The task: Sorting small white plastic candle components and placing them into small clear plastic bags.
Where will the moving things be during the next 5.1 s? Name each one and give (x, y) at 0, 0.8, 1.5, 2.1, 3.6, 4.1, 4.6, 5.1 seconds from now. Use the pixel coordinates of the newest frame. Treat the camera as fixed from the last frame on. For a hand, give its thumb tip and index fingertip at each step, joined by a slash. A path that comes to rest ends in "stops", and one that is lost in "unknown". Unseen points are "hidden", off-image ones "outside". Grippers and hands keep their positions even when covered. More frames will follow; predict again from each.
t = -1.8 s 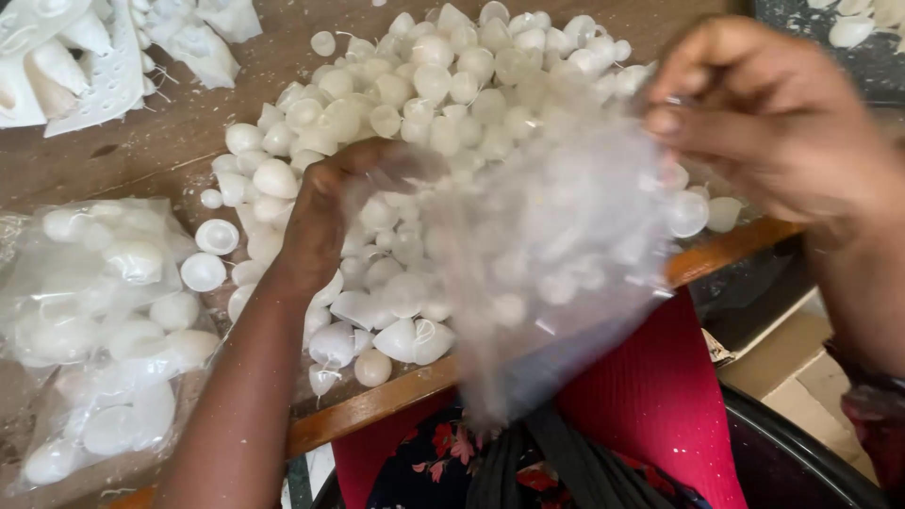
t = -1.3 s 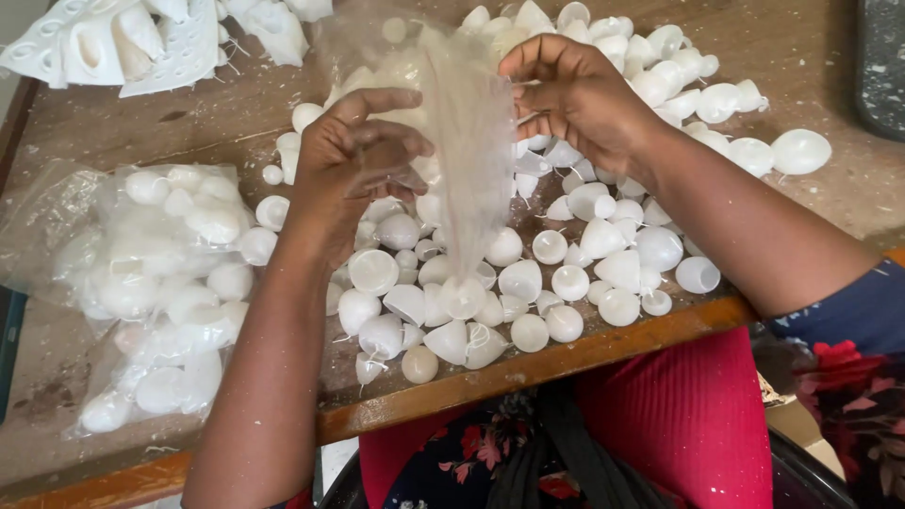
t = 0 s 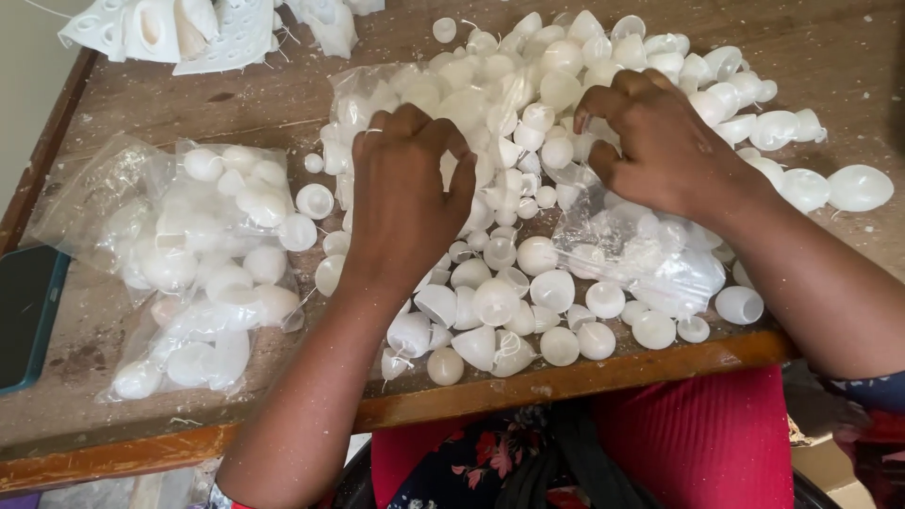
clear zip bag: (396, 107) (394, 115) (407, 121) (445, 161) (466, 160) (473, 176) stops
handful of small white plastic cups: hidden hidden (561, 142) (531, 182) hidden hidden hidden hidden
small white plastic cup: hidden hidden hidden hidden (530, 133) (513, 146) (488, 160) (477, 161)
left hand: (461, 159)/(458, 153) (428, 166)/(445, 140) (497, 204)/(471, 131) (544, 239)/(510, 177) (498, 222)/(490, 147) (491, 224)/(487, 143) (484, 218)/(484, 143) (496, 186)/(475, 146)
right hand: (601, 152)/(584, 137) (503, 226)/(482, 166) (553, 168)/(543, 135) (543, 195)/(509, 159) (542, 152)/(517, 116) (529, 164)/(512, 128) (516, 170)/(493, 138) (517, 189)/(526, 181)

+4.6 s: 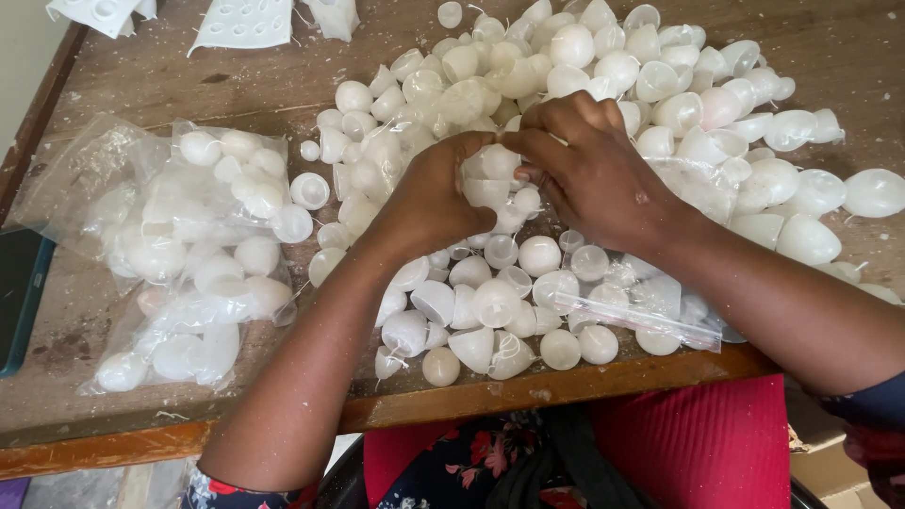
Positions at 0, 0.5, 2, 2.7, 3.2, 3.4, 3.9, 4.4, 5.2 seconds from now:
clear zip bag: (484, 173) (482, 171) (536, 188) (573, 166) (552, 152) (537, 153) (481, 176) (476, 179) (600, 161)
left hand: (493, 220)/(496, 142) (507, 187)/(487, 146) (468, 192)/(520, 123) (547, 200)/(533, 155) (484, 123)/(460, 111) (478, 126)/(458, 123) (487, 108)/(413, 44) (442, 90)/(453, 86) (622, 92)/(592, 95)
right hand: (529, 172)/(507, 137) (528, 191)/(538, 183) (593, 178)/(612, 198) (622, 77)/(611, 116) (621, 97)/(660, 19) (599, 132)/(642, 18) (607, 125)/(593, 106) (596, 193)/(588, 151) (755, 44)/outside

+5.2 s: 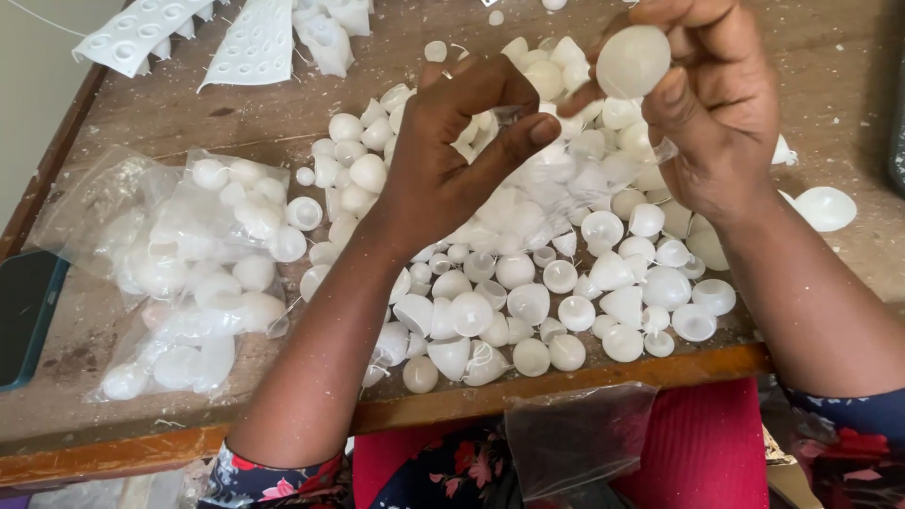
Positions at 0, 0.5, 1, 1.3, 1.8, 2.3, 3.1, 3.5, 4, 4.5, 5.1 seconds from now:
clear zip bag: (544, 184) (553, 194) (541, 197) (542, 186) (539, 197) (542, 200) (557, 172) (535, 158) (530, 130) (520, 140) (518, 134)
large white plastic dome: (632, 61) (602, 125) (617, 126) (612, 118) (573, 176) (566, 188) hidden hidden hidden hidden hidden
left hand: (554, 125)/(534, 126) (575, 157)/(541, 136) (566, 151)/(522, 130) (540, 136)/(512, 124) (557, 156)/(531, 133) (553, 155)/(527, 128) (555, 148)/(532, 130) (524, 101)/(455, 43) (469, 135)/(452, 133) (458, 130)/(431, 97) (457, 122)/(452, 111)
right hand: (667, 81)/(649, 36) (642, 118)/(607, 99) (667, 119)/(620, 88) (651, 117)/(628, 82) (577, 157)/(559, 133) (583, 157)/(563, 142) (653, 83)/(646, 58) (593, 182)/(560, 114) (592, 121)/(591, 124) (619, 79)/(631, 67) (589, 102)/(572, 96)

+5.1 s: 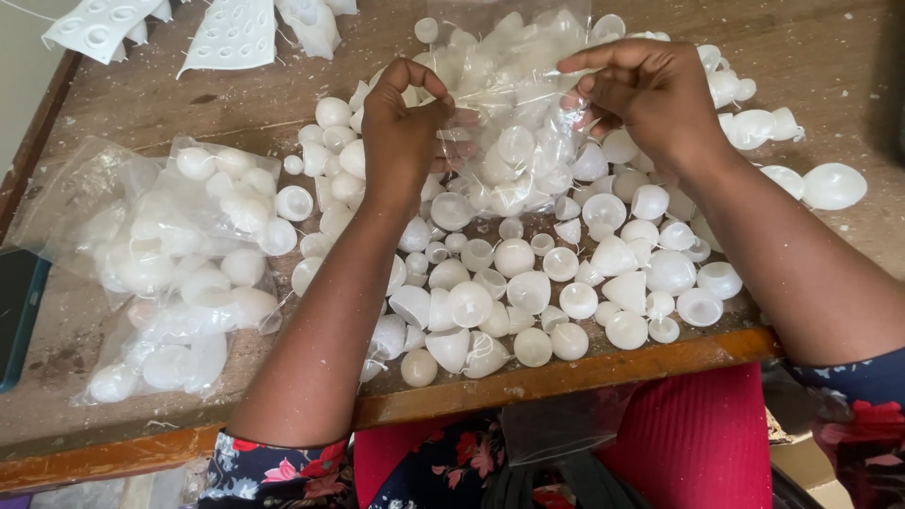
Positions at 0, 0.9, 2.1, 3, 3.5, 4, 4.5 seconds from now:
clear zip bag: (512, 116) (525, 132) (520, 94) (134, 245) (99, 202) (98, 223) (98, 223)
clear zip bag: (566, 427) (566, 427) (566, 427) (566, 427) (566, 427) (566, 427) (607, 406)
filled clear bag of white pieces: (226, 187) (226, 187) (226, 187) (226, 187) (170, 160) (179, 171) (179, 171)
filled clear bag of white pieces: (180, 342) (180, 342) (180, 342) (180, 342) (76, 338) (101, 329) (101, 329)
filled clear bag of white pieces: (109, 226) (109, 226) (109, 226) (109, 226) (56, 209) (55, 220) (55, 220)
left hand: (447, 104)/(441, 93) (471, 107)/(460, 98) (504, 100)/(454, 57) (292, 267)/(229, 211) (207, 242)/(208, 213) (430, 312)/(438, 269) (552, 396)/(556, 387)
right hand: (585, 79)/(567, 73) (571, 106)/(584, 104) (620, 45)/(598, 64) (550, 137)/(541, 105) (547, 146)/(535, 121) (553, 135)/(539, 124) (553, 131)/(539, 128)

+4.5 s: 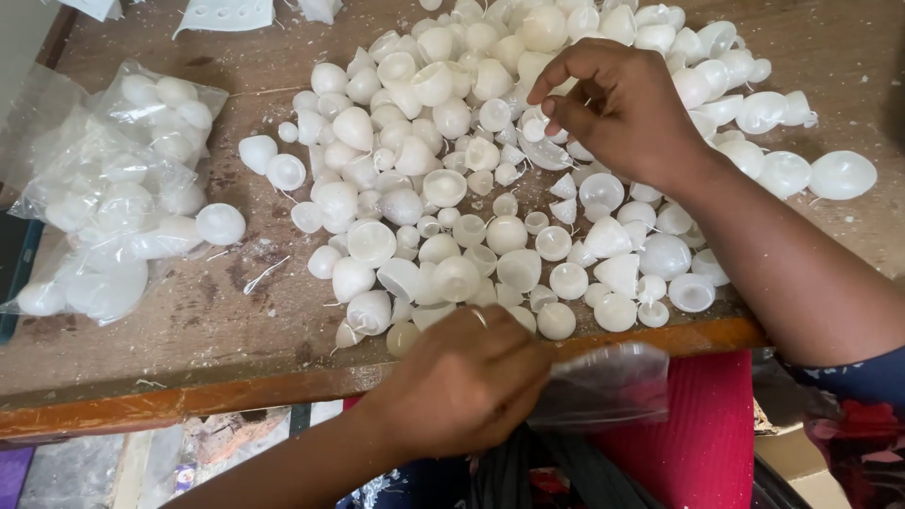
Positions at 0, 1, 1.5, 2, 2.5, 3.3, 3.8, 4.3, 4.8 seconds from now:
clear zip bag: (594, 389) (474, 119) (471, 124) (479, 140) (423, 105) (450, 136) (466, 149) (458, 149) (452, 150)
left hand: (538, 373)/(542, 363) (525, 240)/(548, 176) (476, 182)/(503, 172) (471, 169)/(482, 154) (427, 116)/(427, 107) (446, 158)/(462, 149) (461, 168)/(476, 163) (465, 171)/(473, 164) (444, 183)/(454, 185)
right hand: (557, 105)/(543, 101) (540, 114)/(539, 66) (532, 116)/(557, 80) (539, 165)/(507, 172) (531, 178)/(498, 168) (527, 202)/(501, 200) (521, 147)/(469, 109) (602, 119)/(644, 75) (595, 123)/(600, 60)

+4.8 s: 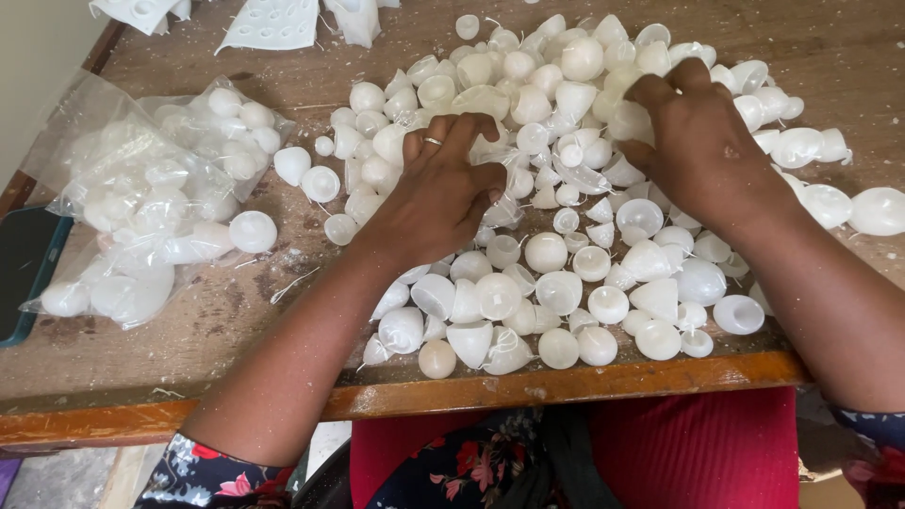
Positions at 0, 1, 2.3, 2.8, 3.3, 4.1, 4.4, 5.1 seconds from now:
clear zip bag: (488, 170) (498, 201) (502, 206) (503, 223) (519, 230) (537, 169) (546, 176) (576, 182)
left hand: (481, 201)/(491, 202) (515, 188)/(512, 182) (503, 197)/(510, 192) (506, 198)/(517, 196) (536, 212)/(529, 220) (487, 125)/(493, 131) (561, 199)/(520, 95) (558, 244)/(527, 137)
right hand: (627, 151)/(634, 94) (533, 191)/(517, 150) (537, 183)/(528, 160) (535, 211)/(498, 161) (538, 173)/(527, 176) (635, 90)/(618, 90) (620, 199)/(609, 170) (629, 132)/(614, 126)

